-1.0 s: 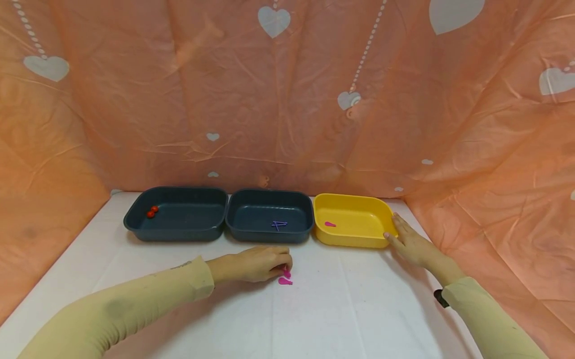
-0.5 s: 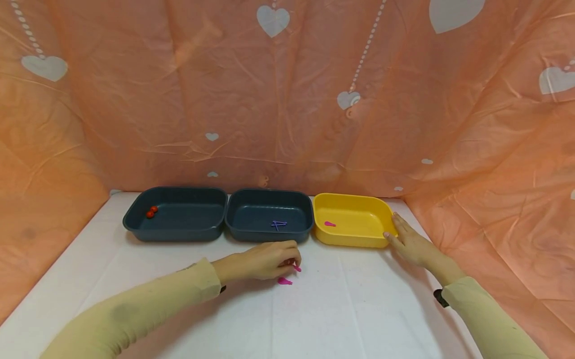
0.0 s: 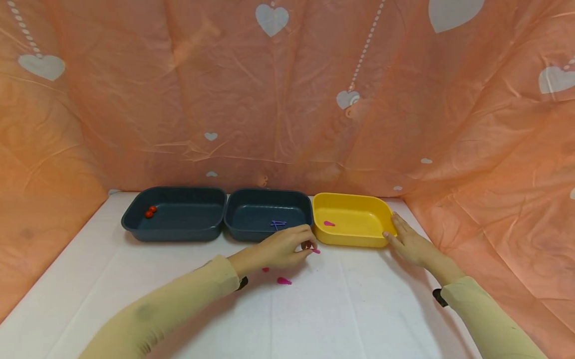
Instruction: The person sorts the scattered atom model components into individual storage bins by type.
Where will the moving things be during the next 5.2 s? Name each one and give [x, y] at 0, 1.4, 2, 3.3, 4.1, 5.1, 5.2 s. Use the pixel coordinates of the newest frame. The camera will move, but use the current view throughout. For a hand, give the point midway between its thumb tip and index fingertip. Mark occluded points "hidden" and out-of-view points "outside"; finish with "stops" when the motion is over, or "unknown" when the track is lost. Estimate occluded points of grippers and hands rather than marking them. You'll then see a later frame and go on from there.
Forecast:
small pink plastic model piece: [315, 250] [336, 213] [329, 227] stops
left hand: [310, 253] [333, 215] [331, 213] [304, 253] [284, 280] [282, 285] [283, 286]

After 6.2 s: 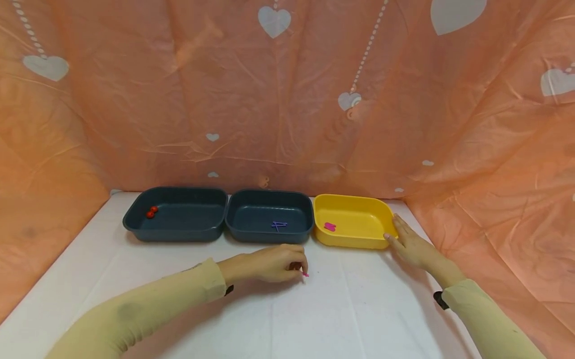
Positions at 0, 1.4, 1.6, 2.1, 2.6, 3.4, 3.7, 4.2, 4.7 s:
small pink plastic model piece: [304, 272] [333, 223] [335, 219] [328, 231] stops
left hand: [300, 276] [329, 226] [331, 222] [331, 218] [331, 218] [314, 236] [304, 249] [280, 268] [264, 270]

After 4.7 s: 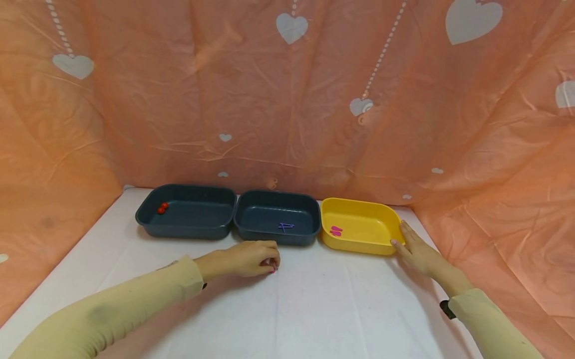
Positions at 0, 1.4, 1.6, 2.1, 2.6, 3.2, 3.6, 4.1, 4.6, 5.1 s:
small pink plastic model piece: [271, 269] [273, 270] [275, 270] [284, 260] [300, 247] [324, 234] [336, 228] [344, 222] [345, 217] [337, 230]
left hand: [271, 270] [269, 274] [271, 274] [280, 264] [298, 251] [321, 237] [332, 231] [341, 225] [342, 219] unknown

